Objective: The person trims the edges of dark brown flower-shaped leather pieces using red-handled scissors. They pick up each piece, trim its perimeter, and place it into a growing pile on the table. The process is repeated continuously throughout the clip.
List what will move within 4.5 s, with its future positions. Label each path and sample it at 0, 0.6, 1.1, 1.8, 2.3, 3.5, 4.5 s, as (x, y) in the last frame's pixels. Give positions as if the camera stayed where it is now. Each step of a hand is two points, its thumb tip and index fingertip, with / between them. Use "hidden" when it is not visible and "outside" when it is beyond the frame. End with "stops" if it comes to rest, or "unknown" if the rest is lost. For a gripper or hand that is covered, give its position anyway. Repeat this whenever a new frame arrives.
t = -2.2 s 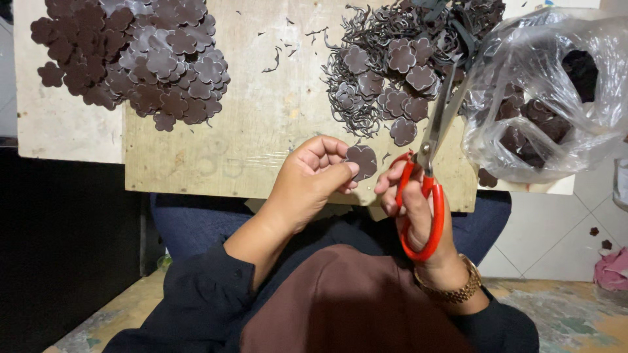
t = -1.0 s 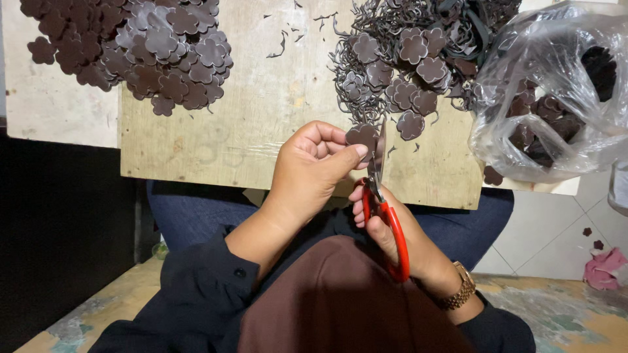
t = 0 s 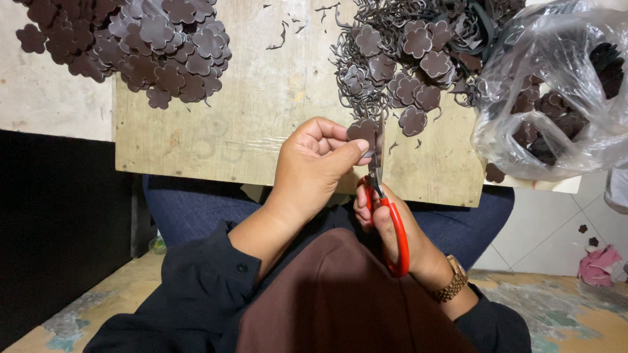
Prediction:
red-handled scissors: (375, 182) (372, 181) (372, 181) (373, 180) (371, 182) (366, 183) (369, 199)
dark brown leather flower piece: (363, 134) (361, 135) (360, 135) (359, 133) (355, 135) (352, 144) (346, 157)
left hand: (359, 145)/(348, 137) (358, 144)/(346, 138) (356, 144)/(346, 136) (357, 140)/(344, 134) (350, 141)/(340, 135) (352, 153)/(345, 147) (347, 166)/(342, 164)
right hand: (383, 211)/(358, 206) (381, 213)/(353, 202) (377, 207)/(359, 210) (382, 213)/(356, 206) (375, 205)/(362, 210) (372, 208)/(351, 207) (391, 250)/(337, 212)

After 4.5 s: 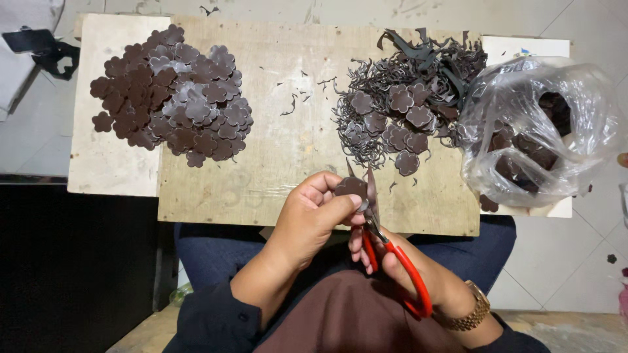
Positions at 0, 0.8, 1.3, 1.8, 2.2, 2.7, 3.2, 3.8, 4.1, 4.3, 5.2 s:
red-handled scissors: (372, 223) (361, 267) (353, 264) (347, 266) (348, 269) (346, 268) (347, 263) (348, 261) (350, 256) (350, 255) (345, 256)
dark brown leather flower piece: (351, 192) (336, 228) (327, 223) (315, 232) (314, 229) (318, 234) (317, 231) (320, 232) (326, 227) (328, 224) (328, 222)
left hand: (352, 199)/(349, 197) (338, 236)/(333, 231) (326, 228)/(324, 227) (320, 241)/(317, 237) (320, 235)/(318, 231) (322, 242)/(321, 242) (322, 236)/(318, 229) (325, 235)/(323, 238) (328, 229)/(323, 232) (331, 226)/(326, 230) (324, 217)/(321, 220)
right hand: (391, 258)/(349, 237) (385, 320)/(337, 281) (378, 317)/(328, 263) (357, 315)/(325, 263) (362, 317)/(326, 267) (360, 320)/(324, 273) (360, 312)/(331, 283) (363, 297)/(335, 286) (353, 286)/(338, 280) (349, 284)/(339, 278) (350, 288)/(330, 282)

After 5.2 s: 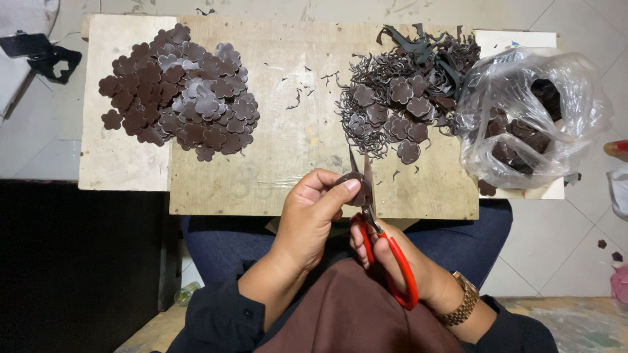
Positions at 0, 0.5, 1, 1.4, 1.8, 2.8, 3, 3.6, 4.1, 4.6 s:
red-handled scissors: (370, 218) (370, 212) (366, 211) (372, 202) (371, 208) (364, 206) stops
dark brown leather flower piece: (353, 188) (352, 187) (343, 187) (338, 178) (334, 176) (334, 176) (334, 176) (331, 171) (335, 174) (338, 174)
left hand: (350, 184)/(346, 187) (351, 184)/(346, 186) (344, 183)/(342, 181) (341, 180)/(342, 174) (336, 175)/(339, 171) (339, 175)/(338, 176) (337, 177)/(339, 172) (332, 176)/(329, 157) (337, 179)/(329, 159) (341, 180)/(331, 162)
right hand: (379, 241)/(356, 245) (376, 235)/(365, 247) (375, 234)/(369, 251) (359, 230)/(361, 227) (373, 236)/(351, 227) (365, 230)/(361, 240) (358, 230)/(360, 240) (371, 235)/(346, 229) (372, 231)/(351, 236) (372, 229)/(360, 242)

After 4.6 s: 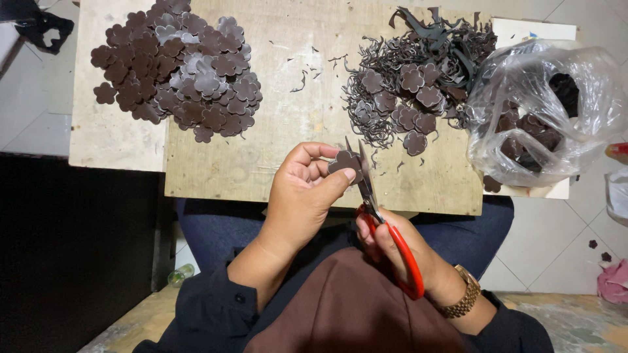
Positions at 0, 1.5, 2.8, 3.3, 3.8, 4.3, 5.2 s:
dark brown leather flower piece: (345, 167) (345, 172) (353, 181) (354, 176) (365, 182) (365, 181) (343, 174)
left hand: (348, 173)/(339, 153) (342, 176)/(327, 146) (354, 187)/(351, 184) (354, 180)/(351, 174) (359, 185)/(356, 182) (361, 184)/(357, 182) (344, 174)/(346, 167)
right hand: (379, 226)/(364, 238) (379, 233)/(365, 243) (383, 237)/(353, 234) (387, 227)/(365, 239) (387, 222)/(353, 218) (386, 222)/(370, 233) (378, 226)/(360, 230)

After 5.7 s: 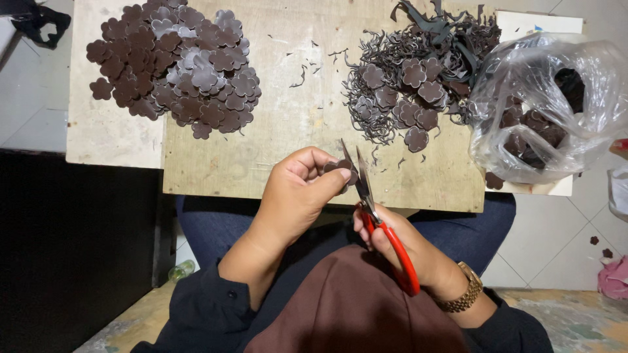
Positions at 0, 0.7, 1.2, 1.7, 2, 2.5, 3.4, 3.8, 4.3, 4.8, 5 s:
left hand: (345, 173)/(341, 172) (349, 176)/(343, 175) (348, 176)/(344, 173) (358, 177)/(355, 177) (355, 182)/(356, 180) (355, 179)/(359, 179) (354, 179)/(360, 180) (355, 176)/(361, 178) (352, 175)/(359, 176) stops
right hand: (376, 233)/(355, 228) (377, 231)/(358, 234) (377, 227)/(365, 238) (382, 224)/(366, 232) (383, 230)/(359, 233) (384, 229)/(362, 234) (390, 236)/(356, 231) (388, 235)/(354, 229) (388, 231)/(355, 231) (381, 223)/(367, 236) (381, 223)/(368, 237)

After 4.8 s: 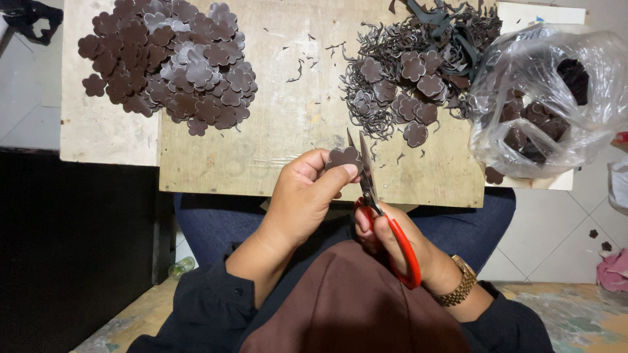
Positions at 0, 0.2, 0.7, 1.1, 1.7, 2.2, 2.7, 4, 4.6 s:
left hand: (350, 169)/(352, 171) (348, 167)/(352, 170) (346, 164)/(346, 168) (343, 166)/(344, 170) (345, 166)/(343, 173) (342, 164)/(343, 168) (344, 168)/(346, 173) (349, 164)/(346, 159) (354, 168)/(354, 165)
right hand: (380, 219)/(366, 233) (380, 219)/(366, 234) (377, 218)/(366, 232) (376, 227)/(359, 233) (375, 220)/(362, 232) (374, 221)/(363, 234) (376, 224)/(360, 233) (378, 218)/(360, 226) (383, 215)/(354, 218)

